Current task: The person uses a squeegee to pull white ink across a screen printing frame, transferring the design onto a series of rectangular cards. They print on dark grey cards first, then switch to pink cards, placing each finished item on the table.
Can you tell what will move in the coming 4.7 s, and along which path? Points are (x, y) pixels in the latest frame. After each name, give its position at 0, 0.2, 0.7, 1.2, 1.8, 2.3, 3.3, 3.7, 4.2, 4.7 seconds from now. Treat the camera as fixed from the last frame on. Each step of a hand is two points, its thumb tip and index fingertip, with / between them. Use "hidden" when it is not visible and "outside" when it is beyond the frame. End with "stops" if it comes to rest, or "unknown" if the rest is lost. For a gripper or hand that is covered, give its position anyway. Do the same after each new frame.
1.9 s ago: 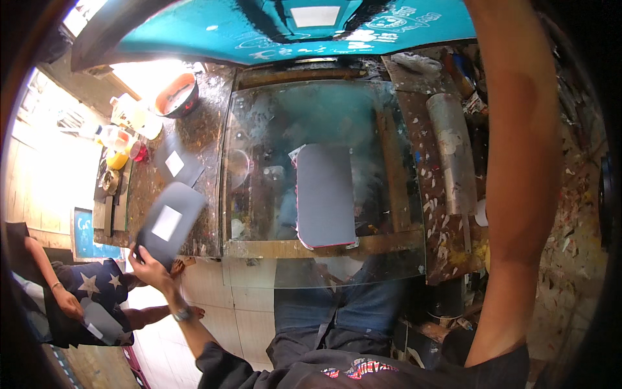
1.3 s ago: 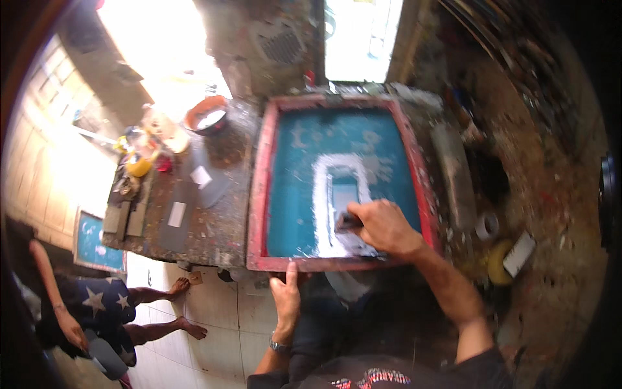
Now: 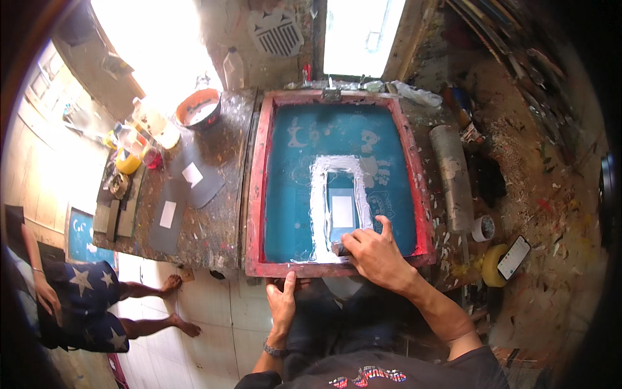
red screen printing frame with blue mesh: (338, 180) (345, 173) (344, 51) (323, 78) (332, 181) (330, 181) (319, 131) (339, 54) (353, 135) (340, 182)
small dark squeegee: (344, 249) (353, 240) outside (394, 117) (353, 238) (345, 247) (380, 115) outside (370, 143) (333, 230)
dark grey card: hidden hidden (317, 221) (199, 244) stops
dark grey card: hidden hidden (352, 226) (352, 226) (352, 226) (352, 226) (352, 226) (280, 238) (152, 218) (152, 218)
left hand: (290, 273)/(281, 268) (283, 268)/(264, 251) (280, 247)/(272, 242) (208, 245)/(184, 227) (290, 274)/(274, 266) (290, 278)/(283, 273) (304, 216)/(265, 196) (245, 250)/(241, 245) (218, 238)/(188, 219) (287, 273)/(272, 263)
right hand: (349, 256)/(347, 240) (349, 242)/(362, 226) outside (345, 48)/(383, 41) (362, 234)/(355, 227) (356, 243)/(346, 235) (349, 123)/(387, 112) outside (344, 155)/(374, 141) (342, 228)/(333, 221)

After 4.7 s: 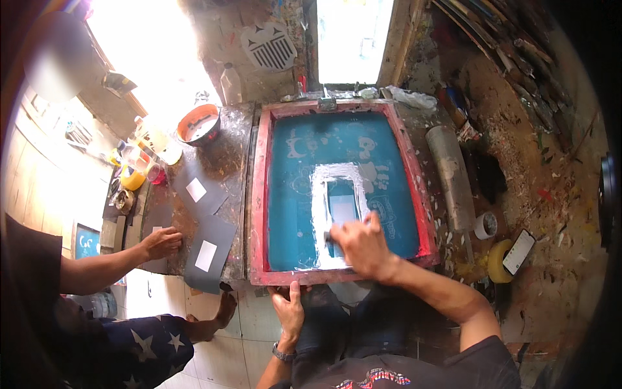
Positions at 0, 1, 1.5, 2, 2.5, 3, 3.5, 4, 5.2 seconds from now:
red screen printing frame with blue mesh: (340, 189) (336, 192) (314, 147) (318, 56) (337, 177) (336, 186) (337, 186) (336, 187) hidden
small dark squeegee: (335, 236) (345, 251) (367, 118) outside (353, 230) (330, 187) (346, 192) (339, 188) hidden
dark grey card: (344, 223) (344, 223) (344, 223) (221, 242) (158, 231) stops
dark grey card: hidden hidden hidden (328, 222) hidden hidden hidden hidden (278, 254)
left hand: (293, 280)/(278, 272) (293, 283)/(285, 279) (298, 224)/(271, 209) (190, 262)/(189, 263) (280, 270)/(251, 256) (292, 280)/(294, 282) (293, 280)/(292, 279) (293, 277)/(296, 279) (265, 259)/(259, 255)
right hand: (344, 234)/(335, 227) (353, 249)/(349, 241) (336, 128)/(380, 110) outside/(399, 3) (347, 233)/(359, 218) (341, 190)/(335, 185) (353, 194)/(352, 187) (349, 190)/(345, 183) unknown

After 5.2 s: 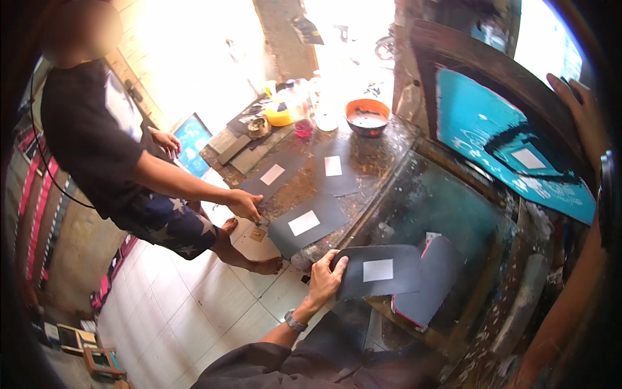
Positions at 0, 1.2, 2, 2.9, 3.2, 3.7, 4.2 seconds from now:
red screen printing frame with blue mesh: hidden (441, 254) (442, 255) (515, 152) (479, 158) (444, 252) (438, 251)
small dark squeegee: hidden (444, 255) (416, 305) (528, 204) (556, 159) (440, 264) (445, 245)
dark grey card: (378, 270) (100, 228) (100, 228) (100, 228) (100, 228) hidden hidden
dark grey card: (430, 282) hidden hidden (293, 197) (275, 160) stops
left hand: (345, 263)/(342, 257) (351, 294)/(348, 297) (351, 291)/(348, 284) (252, 193)/(251, 194) (268, 177)/(260, 167) (358, 294)/(353, 298) (355, 300)/(353, 306)

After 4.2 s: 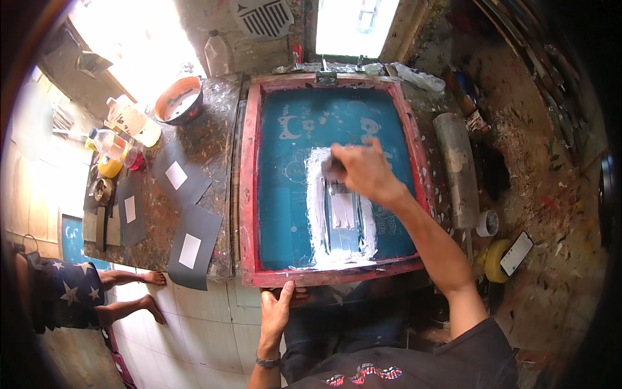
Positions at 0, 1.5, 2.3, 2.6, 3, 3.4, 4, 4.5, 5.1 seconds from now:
red screen printing frame with blue mesh: (332, 177) hidden (329, 178) (335, 177) (335, 179) (332, 115) (315, 41) (333, 176) (336, 178)
small dark squeegee: (334, 169) hidden (337, 229) (336, 180) (343, 252) (396, 56) outside (343, 242) (339, 175)
pink card: hidden (340, 212) (340, 212) (340, 212) (340, 212) (340, 212) (140, 239) (144, 219) (144, 219)
left hand: (290, 280)/(294, 283) (129, 261)/(117, 258) (292, 280)/(283, 276) (294, 280)/(284, 274) (288, 279)/(279, 276) (323, 226)/(282, 208) (122, 267)/(116, 268) (278, 274)/(276, 270) (285, 278)/(287, 279)

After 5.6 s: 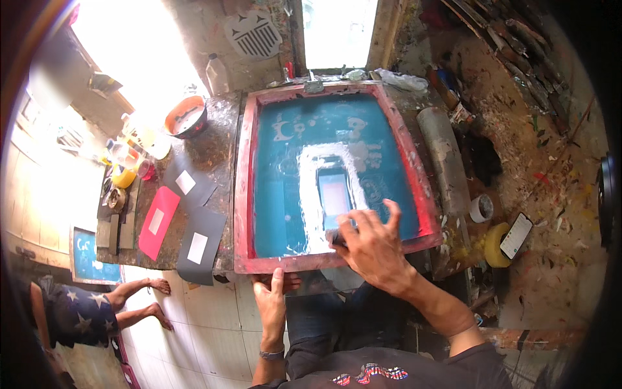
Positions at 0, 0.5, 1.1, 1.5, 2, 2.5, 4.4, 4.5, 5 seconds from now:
red screen printing frame with blue mesh: (330, 173) (275, 70) (311, 51) (337, 169) (332, 175) (331, 176) hidden (334, 27) (306, 13)
small dark squeegee: (338, 237) outside outside (342, 209) (330, 152) (332, 160) hidden hidden hidden
pink card: hidden (319, 216) (127, 222) (134, 221) stops
pink card: hidden (340, 208) (340, 208) hidden hidden hidden (282, 222) (281, 224) (145, 228)
left hand: (276, 264)/(272, 261) (309, 241)/(289, 237) (114, 244)/(109, 243) (282, 257)/(261, 245) (289, 269)/(278, 262) (289, 272)/(280, 267) (248, 245)/(244, 239) (246, 247)/(242, 241) (146, 238)/(125, 248)
right hand: (337, 245)/(341, 222) (305, 2)/outside outside (337, 215)/(348, 202) (331, 160)/(334, 157) (342, 171)/(336, 166) unknown

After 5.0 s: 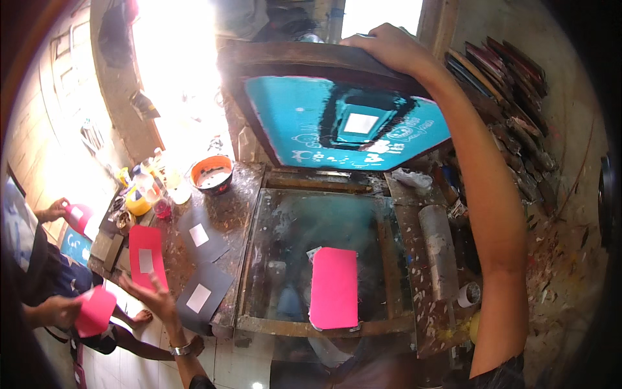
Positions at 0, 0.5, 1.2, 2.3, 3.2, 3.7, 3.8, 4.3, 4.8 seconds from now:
red screen printing frame with blue mesh: (345, 117) (350, 125) (338, 262) (335, 262) (336, 149) (329, 235) (344, 260) (331, 262) (336, 264)
small dark squeegee: hidden hidden (334, 314) (333, 322) (350, 271) (363, 222) (345, 300) (331, 318) (333, 323)
pink card: (334, 288) (334, 288) hidden hidden (215, 297) (176, 283) stops
left hand: (153, 273)/(129, 272) (353, 124)/(321, 65) (277, 333)/(266, 324) (278, 334)/(272, 331) (180, 304)/(179, 298) (243, 303)/(218, 278) (279, 328)/(260, 313) (285, 339)/(284, 341) (285, 338)/(283, 340)
right hand: (343, 42)/(365, 52) (347, 39)/(363, 46) (337, 313)/(340, 305) (342, 328)/(338, 317) (384, 108)/(396, 106) (343, 227)/(367, 211) (336, 302)/(348, 292) (342, 313)/(338, 307) (339, 325)/(336, 314)

